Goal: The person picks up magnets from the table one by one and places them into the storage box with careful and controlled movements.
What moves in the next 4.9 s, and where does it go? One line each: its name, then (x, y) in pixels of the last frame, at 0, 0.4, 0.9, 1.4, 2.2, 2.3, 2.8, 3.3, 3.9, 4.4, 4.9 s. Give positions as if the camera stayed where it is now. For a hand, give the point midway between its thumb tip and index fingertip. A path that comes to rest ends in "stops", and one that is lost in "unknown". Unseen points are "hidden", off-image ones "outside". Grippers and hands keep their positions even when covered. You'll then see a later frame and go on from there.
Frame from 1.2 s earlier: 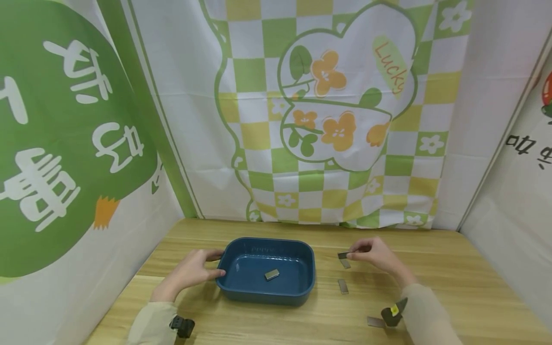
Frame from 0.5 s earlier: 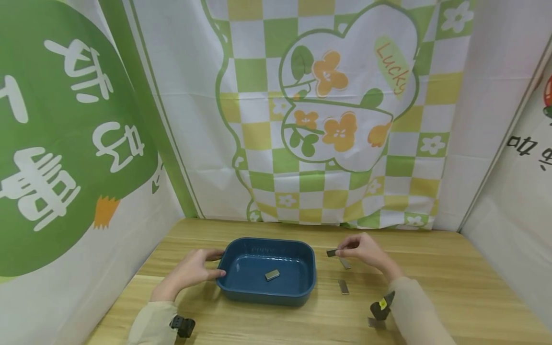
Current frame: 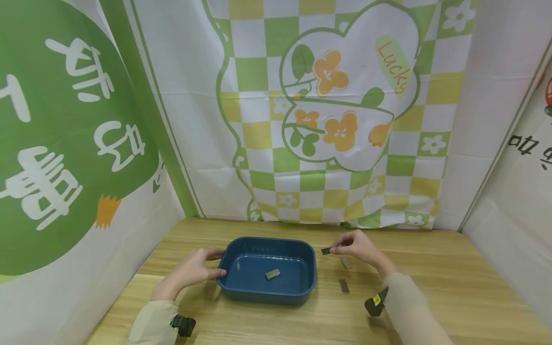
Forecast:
small gray rectangular magnet: (326, 251) (322, 251) (316, 249) (309, 246) (297, 244) (295, 244) (287, 243) (282, 242) (273, 242) (268, 245) (264, 247)
right hand: (323, 248) (319, 247) (313, 246) (306, 244) (294, 242) (292, 242) (284, 241) (280, 240) (270, 240) (265, 242) (262, 243)

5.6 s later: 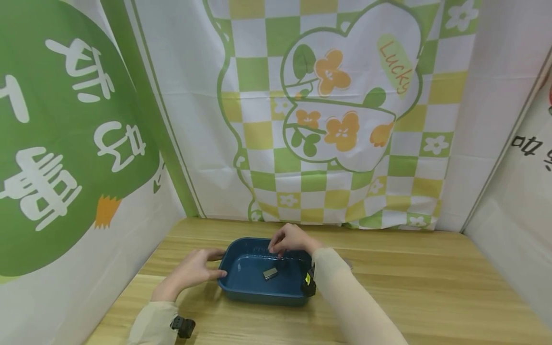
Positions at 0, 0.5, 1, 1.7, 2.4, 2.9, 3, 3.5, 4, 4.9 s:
right hand: (263, 248) (270, 242) (277, 241) (288, 239) (303, 239) (314, 241) (316, 242) (323, 245) (329, 251) (344, 267)

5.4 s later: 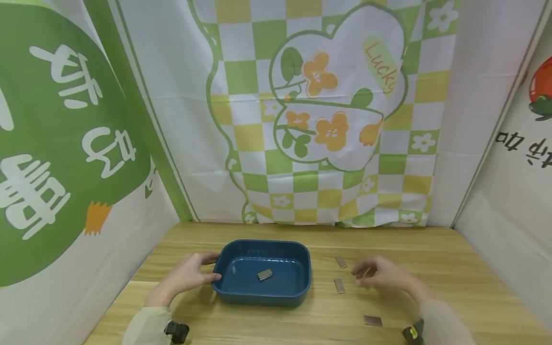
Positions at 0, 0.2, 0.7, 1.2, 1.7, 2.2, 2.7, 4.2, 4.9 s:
right hand: (346, 275) (348, 278) (354, 286) (359, 293) (363, 300) (367, 309) stops

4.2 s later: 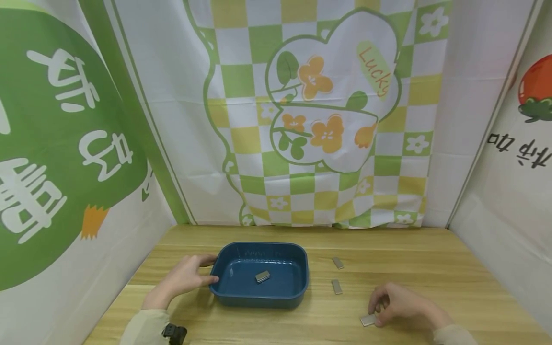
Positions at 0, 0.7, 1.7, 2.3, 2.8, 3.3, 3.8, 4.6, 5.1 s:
small gray rectangular magnet: (368, 320) (368, 318) (368, 312) (364, 302) (361, 294) (357, 289) (353, 285) (348, 279) (343, 274)
right hand: (364, 313) (365, 312) (365, 306) (361, 297) (358, 290) (354, 285) (351, 282) (345, 276) (339, 271)

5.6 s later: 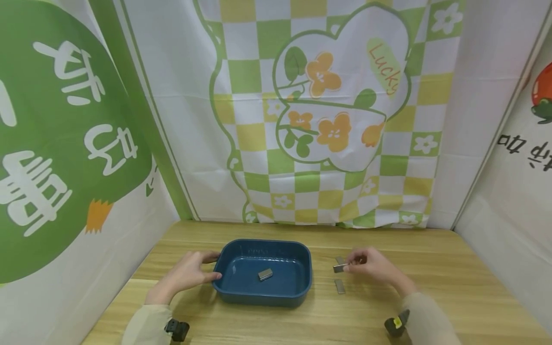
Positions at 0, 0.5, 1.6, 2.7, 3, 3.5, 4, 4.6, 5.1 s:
small gray rectangular magnet: (339, 268) (332, 263) (320, 258) (302, 253) (298, 252) (292, 251) (284, 250) (277, 249) (269, 247)
right hand: (336, 266) (328, 261) (317, 254) (300, 250) (296, 250) (289, 249) (281, 247) (274, 245) (267, 244)

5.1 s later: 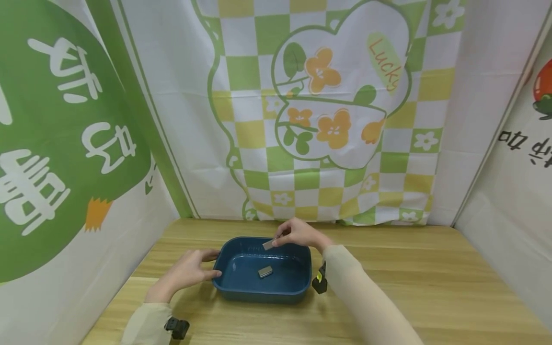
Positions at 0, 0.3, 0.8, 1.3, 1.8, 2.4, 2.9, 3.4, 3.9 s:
small gray rectangular magnet: (268, 245) (264, 244) (257, 244) (251, 251) (249, 257) (265, 270) stops
right hand: (267, 241) (262, 241) (255, 241) (250, 247) (248, 252) (257, 247) (263, 245) (273, 240) (285, 240)

